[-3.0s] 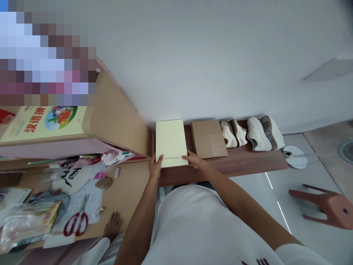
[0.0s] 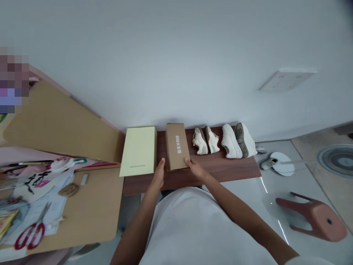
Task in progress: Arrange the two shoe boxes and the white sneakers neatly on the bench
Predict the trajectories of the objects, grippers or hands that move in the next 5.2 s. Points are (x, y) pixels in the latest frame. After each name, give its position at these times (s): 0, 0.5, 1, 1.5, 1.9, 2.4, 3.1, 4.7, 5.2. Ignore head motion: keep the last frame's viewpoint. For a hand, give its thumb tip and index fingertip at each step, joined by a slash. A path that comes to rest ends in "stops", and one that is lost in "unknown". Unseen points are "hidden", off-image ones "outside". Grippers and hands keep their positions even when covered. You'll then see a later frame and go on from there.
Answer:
right hand: (185, 158)/(183, 153) (197, 153)/(196, 148) (190, 154)/(189, 152) (186, 154)/(187, 153) (186, 153)/(185, 153) (201, 154)/(201, 150) (213, 152)/(214, 146) (220, 149)/(218, 146) (249, 151)/(248, 151)

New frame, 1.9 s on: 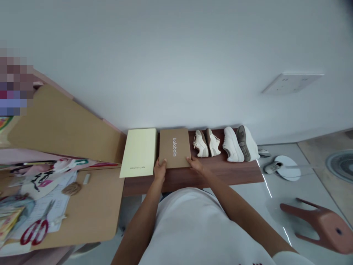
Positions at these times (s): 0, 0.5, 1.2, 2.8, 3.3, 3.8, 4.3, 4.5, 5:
right hand: (185, 156)/(185, 155) (201, 157)/(201, 153) (213, 155)/(215, 149) (221, 153)/(218, 149) (251, 155)/(250, 155) (248, 155)/(250, 154) (249, 157)/(251, 155) (248, 157)/(249, 157) (245, 154)/(247, 155)

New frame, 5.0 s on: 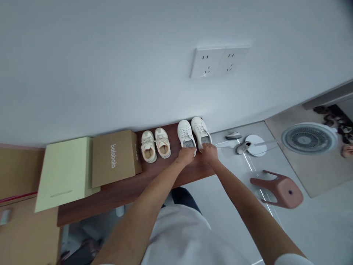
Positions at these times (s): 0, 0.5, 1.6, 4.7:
brown cardboard shoe box: (116, 158) (116, 158) (116, 158) (124, 156)
left hand: (193, 156)/(194, 154) (194, 155)/(196, 154) (49, 220)/(62, 221) (100, 173)/(114, 172)
right hand: (201, 150)/(203, 150) (201, 150)/(202, 150) (106, 198)/(105, 181) (128, 174)/(139, 161)

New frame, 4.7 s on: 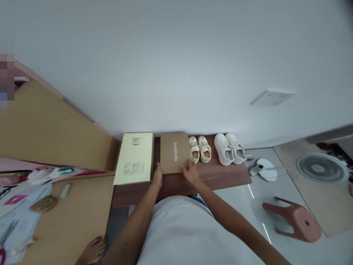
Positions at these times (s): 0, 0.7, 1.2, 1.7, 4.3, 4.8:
brown cardboard shoe box: (175, 152) (170, 153) (168, 151) stops
small cream child's sneaker: (205, 149) (205, 149) (205, 147) (208, 147) (207, 144) (212, 145)
left hand: (160, 162)/(166, 164) (188, 170)/(178, 160) (200, 160)/(197, 156) (195, 155)/(194, 157) (168, 164)/(165, 160) (201, 154)/(201, 154)
right hand: (184, 166)/(189, 158) (188, 162)/(184, 162) (205, 158)/(205, 155) (214, 152)/(213, 153) (205, 153)/(208, 146) (217, 148)/(216, 153)

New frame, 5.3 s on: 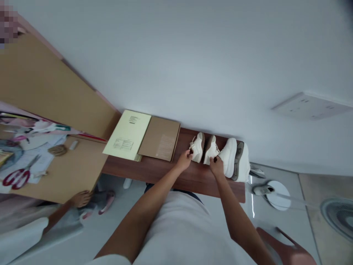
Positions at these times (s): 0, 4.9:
small cream child's sneaker: (211, 150) (203, 152)
right hand: (210, 157)/(211, 158) (138, 147)/(140, 146)

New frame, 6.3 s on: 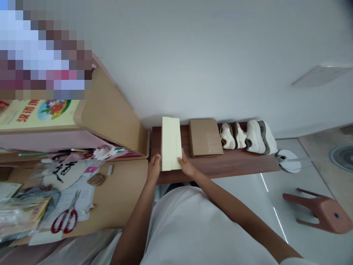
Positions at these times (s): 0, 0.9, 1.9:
left hand: (160, 156)/(159, 155) (157, 152)/(157, 152) (158, 152)/(153, 151)

